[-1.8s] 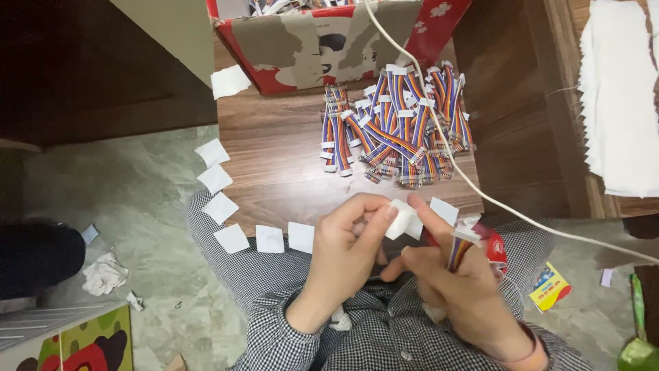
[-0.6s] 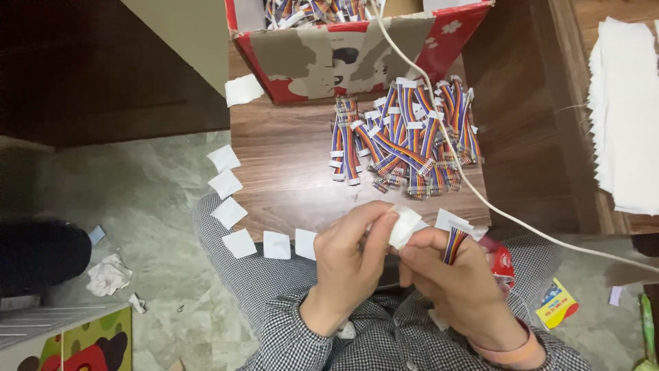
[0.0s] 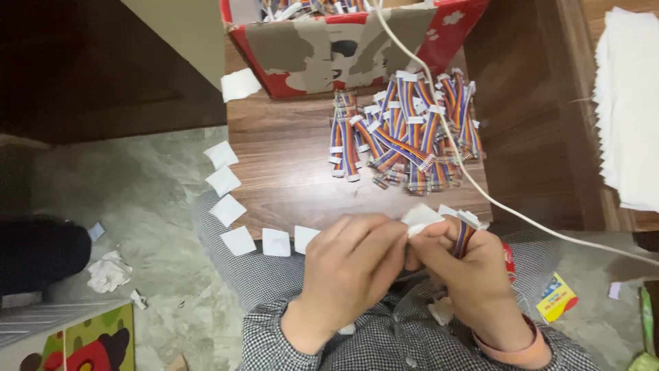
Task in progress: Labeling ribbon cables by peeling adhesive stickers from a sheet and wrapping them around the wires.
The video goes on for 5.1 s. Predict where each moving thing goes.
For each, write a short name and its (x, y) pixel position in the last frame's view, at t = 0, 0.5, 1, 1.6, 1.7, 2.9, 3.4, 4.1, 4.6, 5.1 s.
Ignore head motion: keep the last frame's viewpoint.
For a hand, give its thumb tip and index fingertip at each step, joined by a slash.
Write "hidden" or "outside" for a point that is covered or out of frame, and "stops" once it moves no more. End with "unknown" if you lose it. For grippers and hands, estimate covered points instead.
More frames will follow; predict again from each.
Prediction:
rainbow ribbon cable: (463, 238) (442, 244) (446, 247) (439, 237) (442, 239) (466, 226) (448, 234) (436, 241) (432, 245) (432, 249)
white square sticker: (422, 220) (417, 227) (414, 229) (402, 249) (406, 252) (416, 228) (406, 218) (402, 230) (400, 232) (383, 244)
white square sticker: hidden hidden hidden (390, 241) (385, 237) (221, 121) (216, 130) stops
left hand: (399, 243)/(402, 225) (392, 251)/(395, 242) (392, 255)/(389, 246) (380, 230)/(381, 233) (372, 225)/(372, 225) (257, 135)/(233, 135) (381, 235)/(378, 224) (380, 246)/(379, 237) (387, 245)/(384, 230) (357, 224)/(352, 225)
right hand: (421, 247)/(417, 243) (413, 260)/(411, 254) (415, 258)/(410, 258) (420, 261)/(409, 254) (426, 264)/(413, 259) (436, 246)/(426, 244) (407, 243)/(400, 239) (404, 255)/(399, 246) (398, 252)/(392, 244) (396, 262)/(394, 260)

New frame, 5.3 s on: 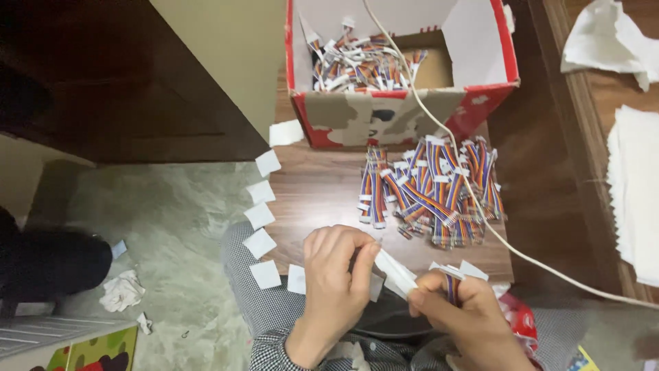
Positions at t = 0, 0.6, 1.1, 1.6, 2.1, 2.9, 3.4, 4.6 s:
rainbow ribbon cable: (452, 289) (500, 293) (482, 297) (456, 299) (437, 285) (399, 296) (415, 257) (386, 261)
white square sticker: (404, 283) (463, 288) (447, 291) (412, 300) (342, 225) (391, 226) (381, 274) (380, 269)
white square sticker: (388, 265) (310, 171) (266, 118) (266, 105) stops
left hand: (376, 249)/(371, 251) (239, 97)/(234, 98) (271, 100)/(264, 112) (395, 287)/(405, 269) (351, 260)/(340, 218) (388, 292)/(379, 227) (384, 276)/(382, 261) (390, 277)/(385, 271)
right hand: (416, 301)/(417, 309) (475, 304)/(468, 276) (456, 315)/(442, 281) (429, 315)/(446, 321) (442, 269)/(399, 266) (408, 298)/(390, 303) (426, 273)/(407, 265) (399, 287)/(389, 271)

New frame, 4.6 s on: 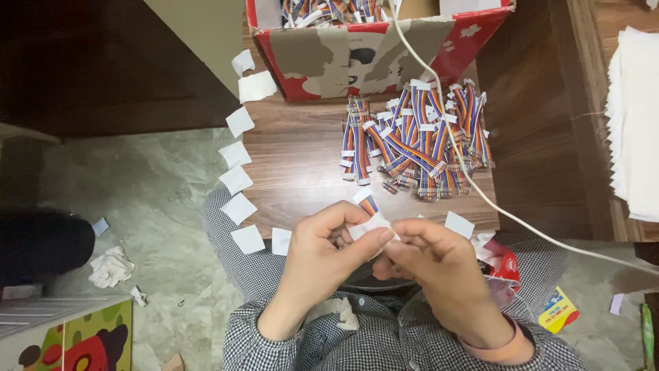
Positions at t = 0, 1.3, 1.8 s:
rainbow ribbon cable: (379, 223) (391, 254) (386, 255)
white square sticker: (373, 231) (389, 255) hidden
left hand: (383, 239)/(377, 232) (383, 270)/(384, 260) (378, 260)/(376, 256)
right hand: (394, 248)/(384, 233) (408, 263)/(404, 251) (400, 265)/(389, 257)

